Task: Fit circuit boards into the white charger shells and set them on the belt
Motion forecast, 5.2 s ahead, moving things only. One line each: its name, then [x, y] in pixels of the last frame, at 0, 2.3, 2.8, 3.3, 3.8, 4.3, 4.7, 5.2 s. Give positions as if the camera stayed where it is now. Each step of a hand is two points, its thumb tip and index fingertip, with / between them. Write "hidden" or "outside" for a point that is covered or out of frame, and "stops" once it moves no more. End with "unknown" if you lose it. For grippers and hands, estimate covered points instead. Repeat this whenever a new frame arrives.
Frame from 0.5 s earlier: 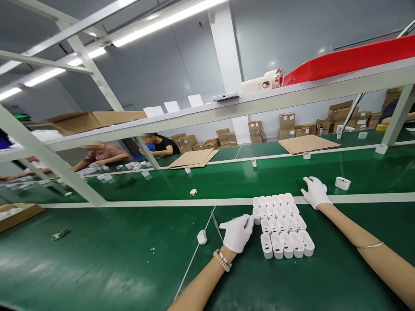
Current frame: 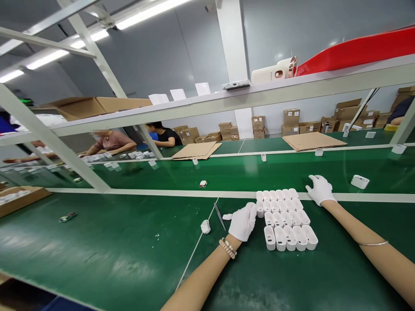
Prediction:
white charger shell: [260, 210] [259, 209] [254, 208] [255, 219] [259, 236] [259, 240] [260, 238] [261, 242]
circuit board with white pad: [203, 184] [203, 184] [216, 175] [240, 200] [270, 233] [265, 237] [267, 235] [267, 239]
left hand: [258, 216]/[254, 211] [259, 216]/[257, 209] [257, 204]/[255, 198] [255, 215]/[257, 213] [266, 226]/[263, 223] [268, 232]/[262, 225] [272, 232]/[264, 229] [272, 236]/[265, 233]
right hand: [305, 184]/[309, 177] [244, 180]/[245, 177] [241, 178]/[242, 176] unknown

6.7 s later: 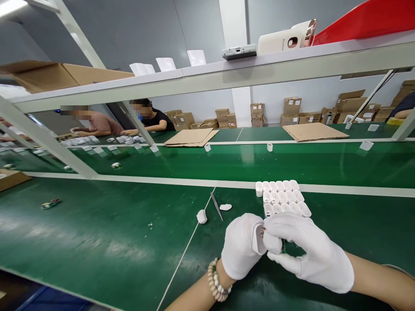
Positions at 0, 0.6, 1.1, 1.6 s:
white charger shell: [259, 239] [258, 242] [259, 242] [261, 250]
circuit board with white pad: [272, 241] [268, 243] [267, 243] [268, 250]
left hand: [262, 227]/[261, 227] [263, 229]/[260, 229] [263, 229]/[263, 226] [272, 243]/[270, 240]
right hand: [274, 247]/[281, 257] [268, 255]/[276, 261] [270, 246]/[273, 257] [266, 279]/[265, 255]

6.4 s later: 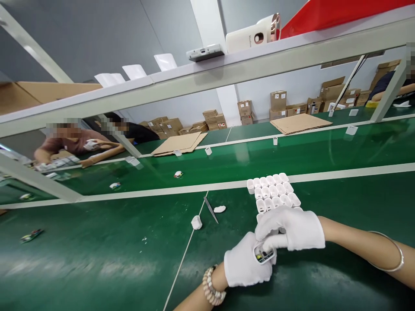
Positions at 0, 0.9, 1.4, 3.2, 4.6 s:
white charger shell: [263, 253] [309, 163] [321, 161] stops
white charger shell: [250, 186] [250, 186] [249, 188] [233, 196] [254, 226]
circuit board with white pad: [178, 175] [178, 175] [178, 175] [192, 168] [261, 224]
right hand: [264, 253]/[260, 253] [307, 164]/[309, 162] [299, 167]/[301, 158] [214, 167]/[216, 166] [264, 241]/[271, 244]

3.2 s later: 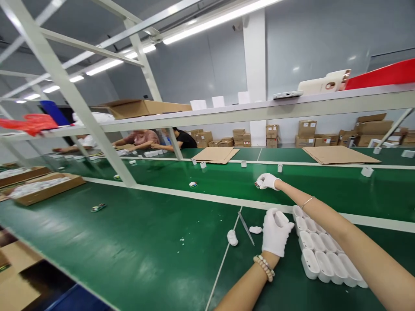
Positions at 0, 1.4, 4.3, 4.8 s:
white charger shell: [281, 219] [348, 260] [353, 308] [347, 294]
circuit board with white pad: [259, 184] [357, 261] outside [339, 295]
left hand: [290, 221]/[286, 214] [315, 257]/[318, 262] outside outside/[338, 299]
right hand: [254, 184]/[255, 183] [344, 286]/[352, 293] outside/[300, 272] outside/[295, 262]

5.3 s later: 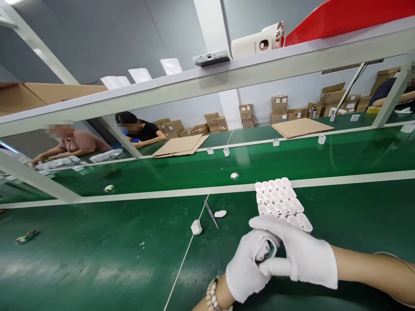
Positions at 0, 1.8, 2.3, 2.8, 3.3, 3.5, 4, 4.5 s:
white charger shell: [267, 251] [290, 166] stops
white charger shell: hidden [249, 217] [248, 216] [249, 220] [250, 221] [251, 222] [262, 246] [263, 249]
circuit board with white pad: [235, 175] [251, 166] [259, 211] [258, 219] [258, 220] [257, 221] [263, 245] [262, 249]
left hand: [278, 253]/[281, 241] [254, 227]/[253, 221] [251, 218]/[245, 204] [248, 223]/[248, 207] [248, 224]/[249, 208] [251, 226]/[250, 209] [269, 243]/[270, 224] [282, 259]/[256, 208]
right hand: [260, 278]/[247, 228] [251, 165]/[253, 163] [269, 216]/[262, 204] [269, 227]/[271, 236] [270, 226]/[265, 233] [267, 226]/[267, 233] [258, 274]/[242, 224] [264, 240]/[262, 240]

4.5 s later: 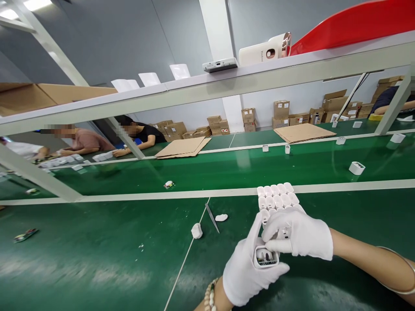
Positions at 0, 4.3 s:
white charger shell: [266, 257] [287, 180]
left hand: [286, 268]/[259, 213] [255, 223]/[257, 208]
right hand: [267, 247]/[265, 247] [282, 173]/[285, 179]

